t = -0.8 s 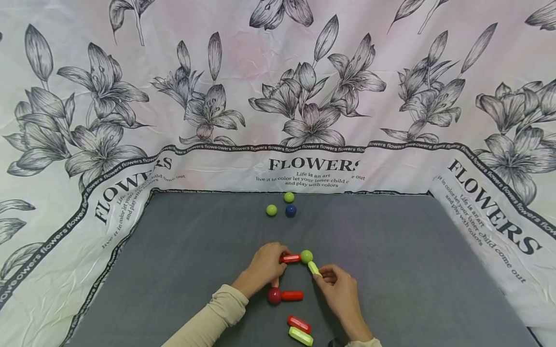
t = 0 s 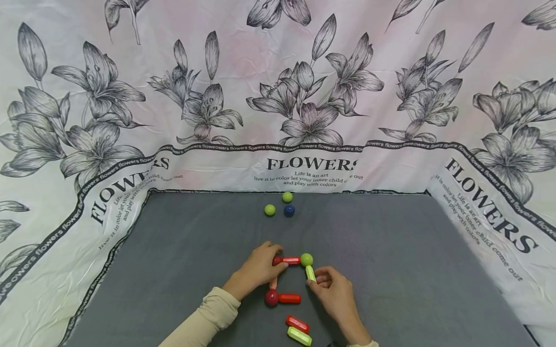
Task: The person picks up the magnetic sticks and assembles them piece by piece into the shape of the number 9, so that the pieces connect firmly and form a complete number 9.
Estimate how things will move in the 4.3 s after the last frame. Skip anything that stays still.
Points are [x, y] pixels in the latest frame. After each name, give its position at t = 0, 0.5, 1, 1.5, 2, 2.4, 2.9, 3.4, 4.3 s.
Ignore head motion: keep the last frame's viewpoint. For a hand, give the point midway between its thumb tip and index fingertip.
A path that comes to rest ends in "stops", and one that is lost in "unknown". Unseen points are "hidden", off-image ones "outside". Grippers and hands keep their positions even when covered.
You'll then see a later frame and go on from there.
lime green magnetic stick: [310, 275] [309, 275] [307, 277] [305, 278] [303, 285] stops
left hand: [289, 257] [283, 262] [283, 261] [281, 261] [279, 264] [278, 265] stops
right hand: [315, 276] [313, 278] [310, 281] [309, 280] [312, 237] [305, 209] [295, 207] [287, 209] [284, 214]

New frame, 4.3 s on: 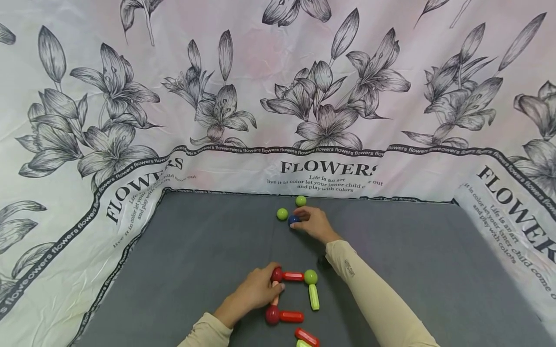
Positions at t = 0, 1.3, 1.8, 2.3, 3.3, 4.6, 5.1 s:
blue magnetic ball: [294, 221] [335, 278] [327, 300] [320, 308] [315, 312] [311, 313] [310, 313]
left hand: [287, 276] [286, 274] [286, 275] [287, 279] [297, 316] stops
right hand: [297, 218] [340, 274] [331, 294] [321, 303] [316, 308] [310, 312] [311, 313]

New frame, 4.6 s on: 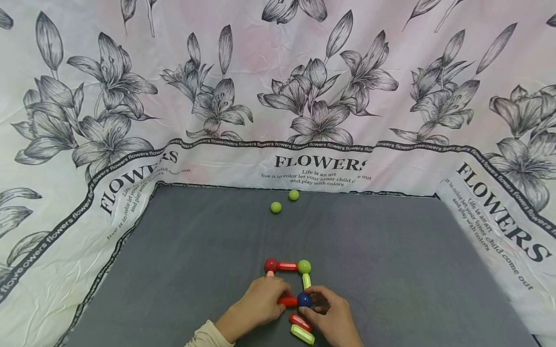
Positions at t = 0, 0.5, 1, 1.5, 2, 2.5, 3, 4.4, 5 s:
magnetic stick-and-ball assembly: [288, 283] [288, 283] [288, 284] [288, 284] [287, 284] [287, 284] [287, 284] [295, 270] [294, 270]
lime green magnetic stick: [307, 282] [307, 282] [307, 283] [307, 282] [305, 282] [304, 281] [302, 283] [311, 268] [311, 269]
blue magnetic ball: [305, 300] [305, 300] [305, 302] [305, 302] [305, 302] [305, 302] [305, 302] [313, 287] [312, 287]
left hand: [292, 301] [292, 301] [292, 302] [292, 301] [291, 302] [293, 302] [291, 283] [285, 252] [293, 261]
right hand: [305, 298] [305, 299] [311, 284] [309, 281] [309, 279] [308, 277] [307, 278] [316, 263] [315, 291]

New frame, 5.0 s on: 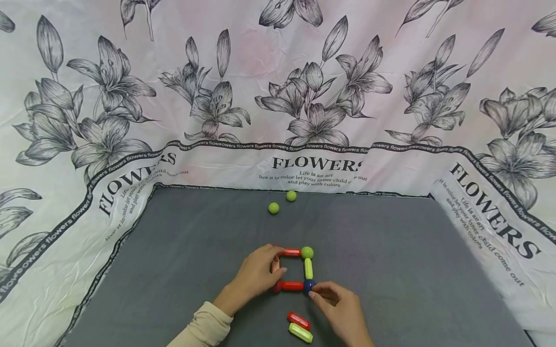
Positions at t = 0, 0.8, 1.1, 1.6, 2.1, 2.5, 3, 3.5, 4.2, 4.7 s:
magnetic stick-and-ball assembly: [292, 270] [293, 269] [292, 269] [292, 269] [291, 259] [288, 249] [288, 245] [287, 243] [285, 244] [283, 251]
lime green magnetic stick: [308, 269] [308, 269] [308, 269] [308, 269] [306, 258] [303, 247] [302, 242] [297, 243] stops
blue magnetic ball: [310, 286] [310, 286] [310, 286] [310, 286] [308, 275] [306, 262] [306, 256] [298, 258] stops
red magnetic stick: [299, 321] [299, 321] [299, 319] [299, 318] [301, 310] [312, 284] [314, 270] [309, 270] [300, 277] [300, 277]
left hand: [291, 260] [300, 285] [300, 285] [300, 285] [299, 274] [298, 262] [297, 257] [296, 256] [293, 257] [291, 264]
right hand: [313, 289] [306, 313] [306, 314] [304, 318] [305, 311] [315, 286] [318, 272] [313, 272] [318, 218] [306, 187]

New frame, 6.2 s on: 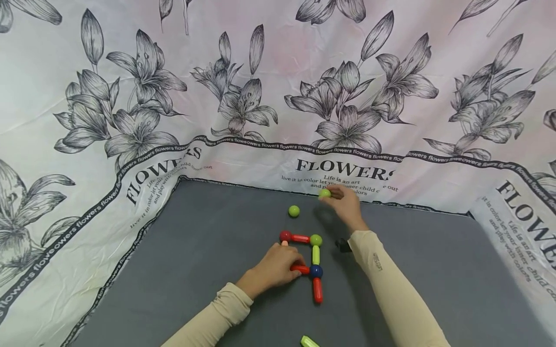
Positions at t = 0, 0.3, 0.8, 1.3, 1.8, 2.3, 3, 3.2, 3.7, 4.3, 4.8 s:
lime green magnetic stick: [316, 255] [316, 255] [316, 255] [316, 255] [316, 255] [316, 255] [316, 255] [317, 253] [317, 244] [319, 236] [319, 236]
blue magnetic ball: [316, 272] [316, 272] [317, 270] [320, 271] [319, 270] [319, 270] [318, 269] [318, 269] [317, 260] [319, 251] [319, 251]
red magnetic stick: [318, 290] [318, 290] [318, 290] [318, 290] [318, 290] [318, 290] [318, 290] [318, 290] [318, 277] [320, 266] [319, 267]
lime green magnetic ball: [325, 195] [332, 219] [338, 287] [324, 309] [323, 308] [321, 308] [322, 309] [322, 309] [318, 296] [319, 285] [319, 285]
lime green magnetic stick: [309, 342] [309, 342] [309, 342] [309, 342] [309, 342] [309, 342] [309, 342] [309, 342] outside [301, 315] [295, 288]
left hand: [307, 269] [310, 267] [322, 269] [325, 270] [324, 269] [322, 266] [319, 297] [322, 320] [321, 341] [307, 316] [301, 289]
right hand: [327, 193] [335, 217] [339, 282] [324, 304] [322, 304] [321, 304] [332, 260] [326, 250] [322, 241] [323, 233] [324, 233]

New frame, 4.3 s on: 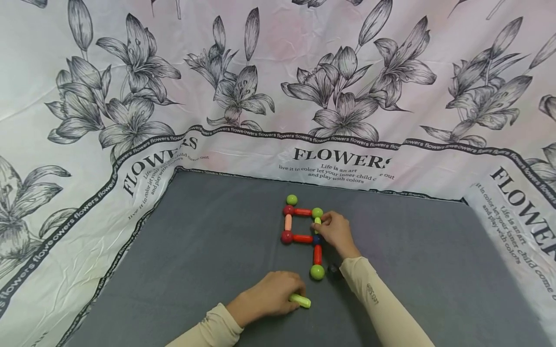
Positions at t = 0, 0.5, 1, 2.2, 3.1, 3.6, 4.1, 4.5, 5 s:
lime green magnetic stick: [300, 301] [293, 276] [299, 275] stops
lime green magnetic ball: [292, 200] [292, 200] [292, 200] [292, 200] [291, 199] [286, 200] [275, 236] [278, 262] [275, 264]
left hand: [305, 302] [299, 276] [305, 275] [289, 231] [301, 196] [295, 198] [285, 236] [287, 261] [285, 263]
right hand: [321, 222] [321, 222] [321, 222] [319, 223] [320, 223] [319, 224] [320, 224] [320, 224] [308, 246]

